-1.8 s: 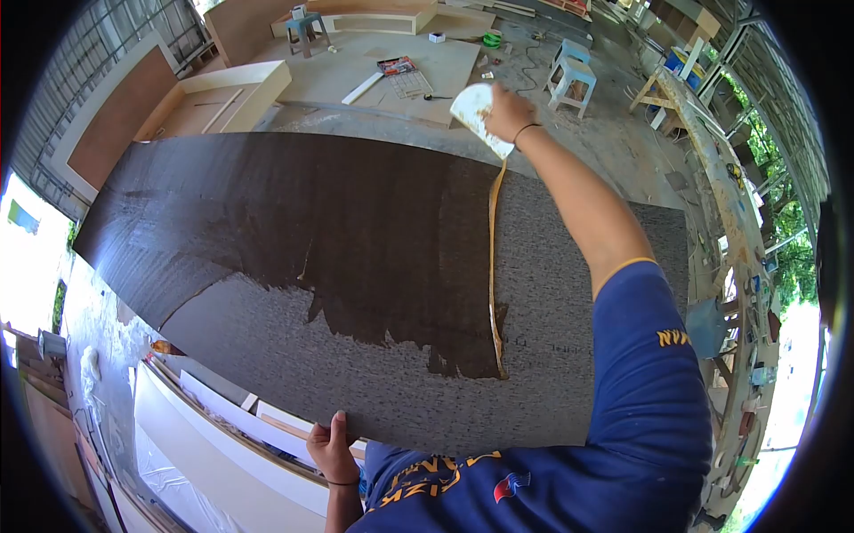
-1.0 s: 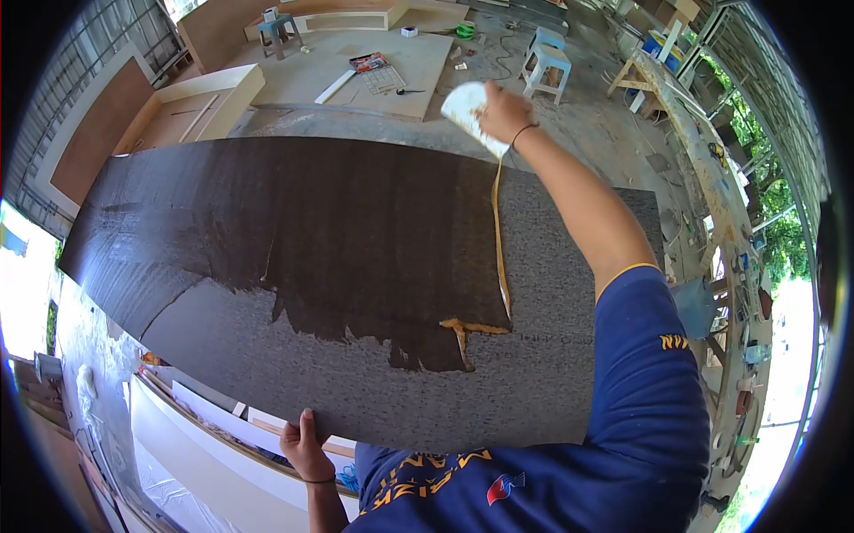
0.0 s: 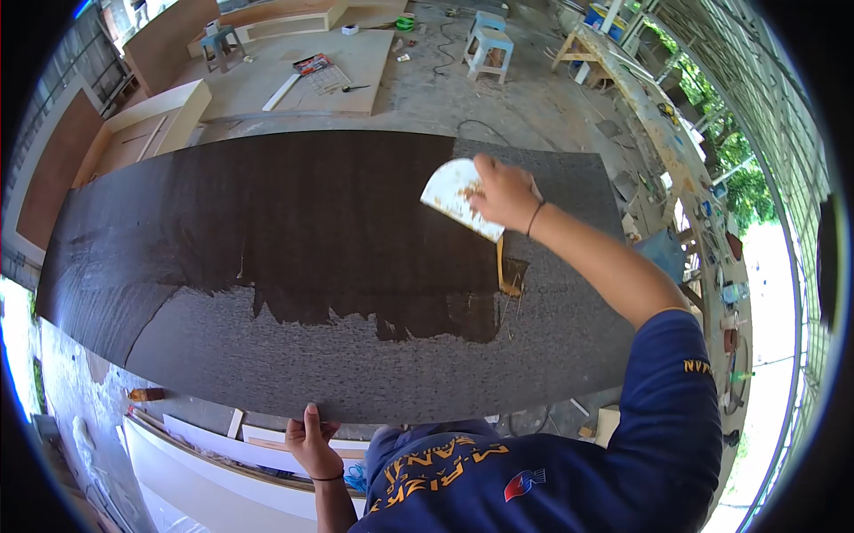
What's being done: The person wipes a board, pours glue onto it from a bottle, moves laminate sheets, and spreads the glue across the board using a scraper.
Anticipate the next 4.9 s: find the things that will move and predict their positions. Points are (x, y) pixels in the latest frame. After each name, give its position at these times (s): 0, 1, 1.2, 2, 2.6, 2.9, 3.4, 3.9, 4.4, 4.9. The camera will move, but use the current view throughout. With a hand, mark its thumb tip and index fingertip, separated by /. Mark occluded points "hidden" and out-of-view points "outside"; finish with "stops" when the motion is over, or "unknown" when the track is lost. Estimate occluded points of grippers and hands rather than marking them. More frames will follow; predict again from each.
white plastic glue scraper: (462, 197) (524, 287) (510, 231) (548, 224) (545, 272) (551, 257) (574, 242) (579, 249) (540, 178) (546, 142)
large dark laminate sheet: (334, 273) (389, 272) (386, 271) (417, 263) (429, 260) (436, 258) (437, 254) (416, 260) (410, 259) (426, 261)
left hand: (308, 406)/(315, 420) (383, 408)/(388, 423) (381, 408)/(387, 423) (380, 409)/(387, 418) (372, 412)/(372, 412) (369, 409)/(364, 403) (379, 411)/(376, 407) (381, 409)/(387, 415) stops
right hand: (474, 198)/(482, 168) (537, 280)/(544, 250) (523, 232)/(530, 204) (558, 217)/(559, 187) (556, 275)/(558, 249) (561, 264)/(574, 239) (583, 248)/(597, 227) (588, 257)/(599, 234) (550, 177)/(556, 154) (553, 144)/(559, 122)

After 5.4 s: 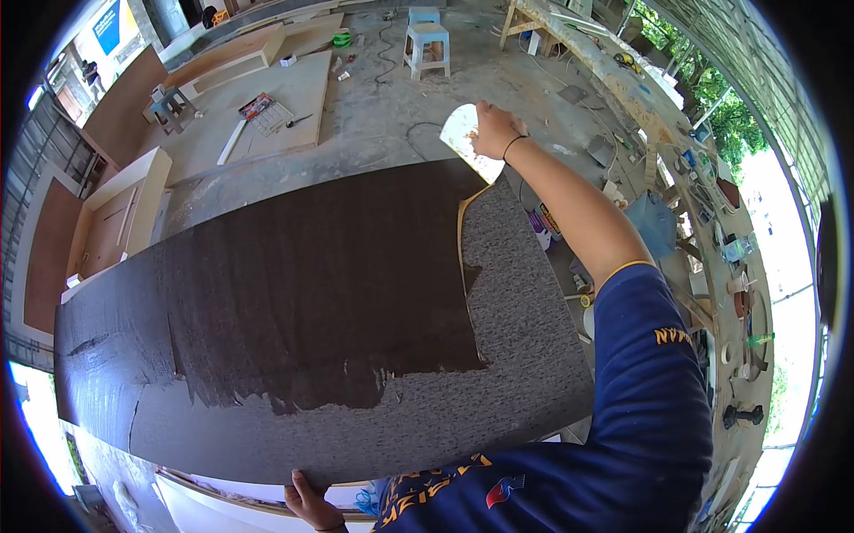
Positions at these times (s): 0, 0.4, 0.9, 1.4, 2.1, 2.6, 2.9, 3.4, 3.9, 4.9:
white plastic glue scraper: (471, 141) (530, 116) (446, 316) (500, 185) (523, 284) (514, 251) (573, 232) (571, 295) (491, 387) (656, 361)
large dark laminate sheet: (323, 320) (320, 323) (295, 340) (313, 332) (301, 350) (296, 350) (296, 345) (296, 355) (302, 357) (319, 387)
left hand: (291, 473)/(300, 475) (290, 472)/(303, 479) (292, 470)/(307, 484) (292, 469)/(305, 481) (294, 471)/(309, 485) (293, 471)/(313, 488) (293, 471)/(313, 489) (295, 474)/(312, 490) (297, 472)/(311, 484) (334, 477)/(339, 479)
right hand: (480, 138)/(485, 113) (531, 125)/(550, 102) (460, 308)/(481, 271) (505, 183)/(523, 158) (513, 296)/(545, 267) (527, 251)/(547, 226) (569, 243)/(598, 219) (583, 295)/(605, 274) (506, 387)/(530, 369) (669, 374)/(671, 342)

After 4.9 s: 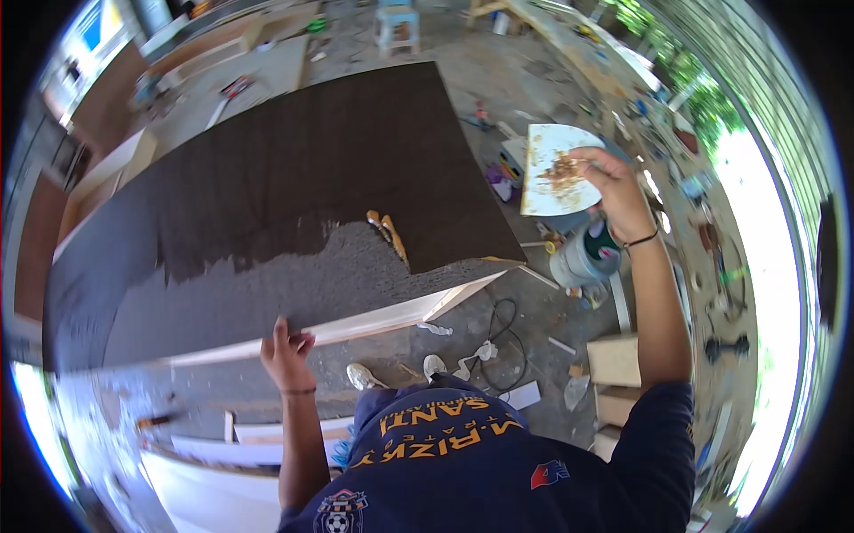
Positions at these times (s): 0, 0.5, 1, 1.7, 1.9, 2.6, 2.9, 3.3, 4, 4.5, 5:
white plastic glue scraper: (559, 169) (407, 196) (356, 218) (498, 331) (372, 256) (394, 273) (330, 303) (301, 271) (261, 316) (185, 277) (134, 293)
large dark laminate sheet: (274, 220) (257, 242) (262, 243) (274, 240) (256, 246) (220, 248) (205, 255) (181, 264) (156, 285) (140, 290) (125, 294)
left hand: (277, 320)/(283, 329) (285, 318)/(290, 330) (285, 318)/(290, 330) (286, 318)/(290, 329) (285, 320)/(289, 331) (237, 327)/(247, 339) (221, 329)/(235, 336) (202, 336)/(217, 343) (165, 346)/(176, 352) (162, 346)/(174, 351) (153, 353)/(165, 356)
right hand: (574, 175)/(571, 156) (442, 190)/(427, 185) (392, 207)/(361, 217) (537, 324)/(500, 320) (416, 260)/(380, 252) (429, 276)/(393, 272) (376, 305)/(332, 296) (328, 276)/(304, 271) (283, 326)/(263, 315) (199, 278)/(192, 278) (144, 295)/(142, 289)

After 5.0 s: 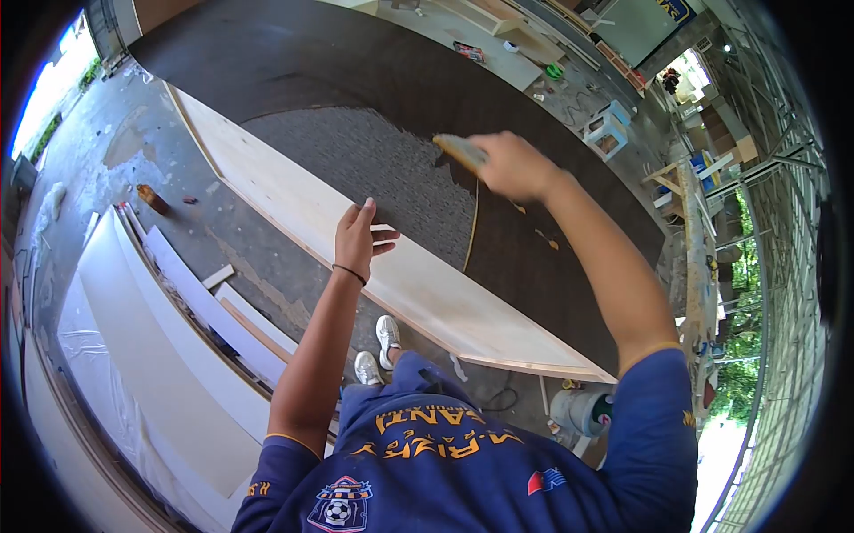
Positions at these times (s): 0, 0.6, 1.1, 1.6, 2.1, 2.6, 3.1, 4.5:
white plastic glue scraper: (462, 152) (428, 152) (574, 203) (554, 226) (416, 136) (323, 75) (366, 115) (254, 135)
large dark laminate sheet: (416, 127) (400, 116) (421, 123) (405, 112) (343, 79) (308, 71) stops
left hand: (372, 199)/(376, 214) (351, 192)/(353, 203) (350, 187)/(347, 196) (334, 184)/(333, 192) (288, 160)/(293, 167) (186, 107)/(199, 107) (197, 100)/(203, 104) (198, 100)/(202, 104)
right hand: (486, 174)/(469, 160) (457, 175)/(445, 167) (587, 213)/(584, 201) (556, 209)/(559, 216) (439, 155)/(416, 140) (319, 80)/(328, 82) (360, 113)/(367, 120) (263, 147)/(265, 139)

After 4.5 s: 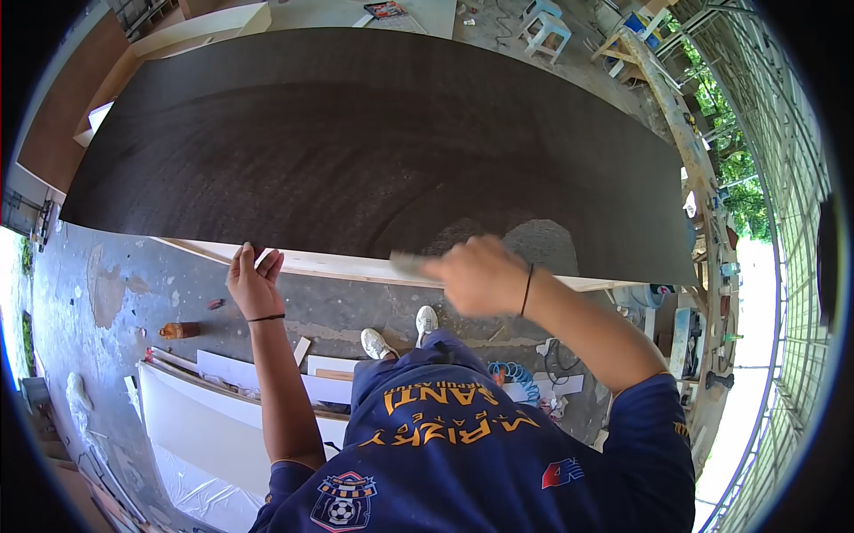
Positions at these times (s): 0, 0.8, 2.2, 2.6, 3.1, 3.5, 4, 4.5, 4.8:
white plastic glue scraper: (422, 268) (518, 261) (563, 186) (588, 235) (569, 291) (505, 202) (567, 224) (285, 185) (362, 189)
large dark laminate sheet: (380, 144) (440, 150) (441, 146) (469, 155) (448, 150) (337, 134) (350, 137) (278, 135) (278, 135)
left hand: (245, 245)/(251, 244) (244, 245)/(247, 245) (243, 245)/(247, 246) (242, 245)/(248, 245) (244, 245)/(249, 245) (247, 245)/(250, 245) (243, 248)/(254, 245) (351, 423)/(356, 425) (373, 435)/(374, 439)
right hand: (463, 282)/(436, 264) (568, 281)/(540, 262) (566, 208)/(562, 198) (610, 252)/(586, 238) (588, 311)/(570, 292) (503, 229)/(499, 206) (561, 208)/(566, 210) (278, 185)/(287, 180) (403, 188)/(363, 189)

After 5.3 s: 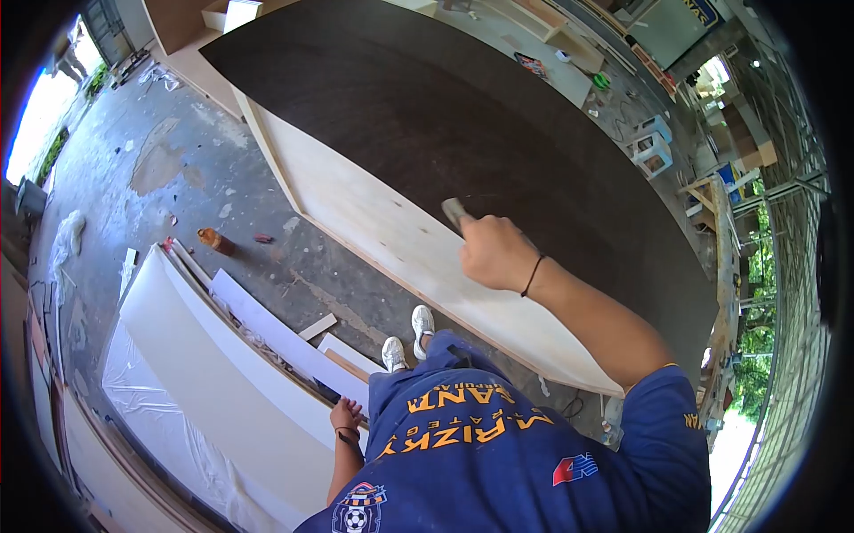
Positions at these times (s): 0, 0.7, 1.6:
white plastic glue scraper: (459, 217) (524, 143) (455, 151)
large dark laminate sheet: (483, 133) (483, 133) (417, 97)
left hand: (343, 397)/(349, 401) (294, 172)/(300, 170) (272, 108)/(276, 113)
right hand: (472, 244)/(472, 237) (536, 168)/(538, 161) (460, 170)/(463, 165)

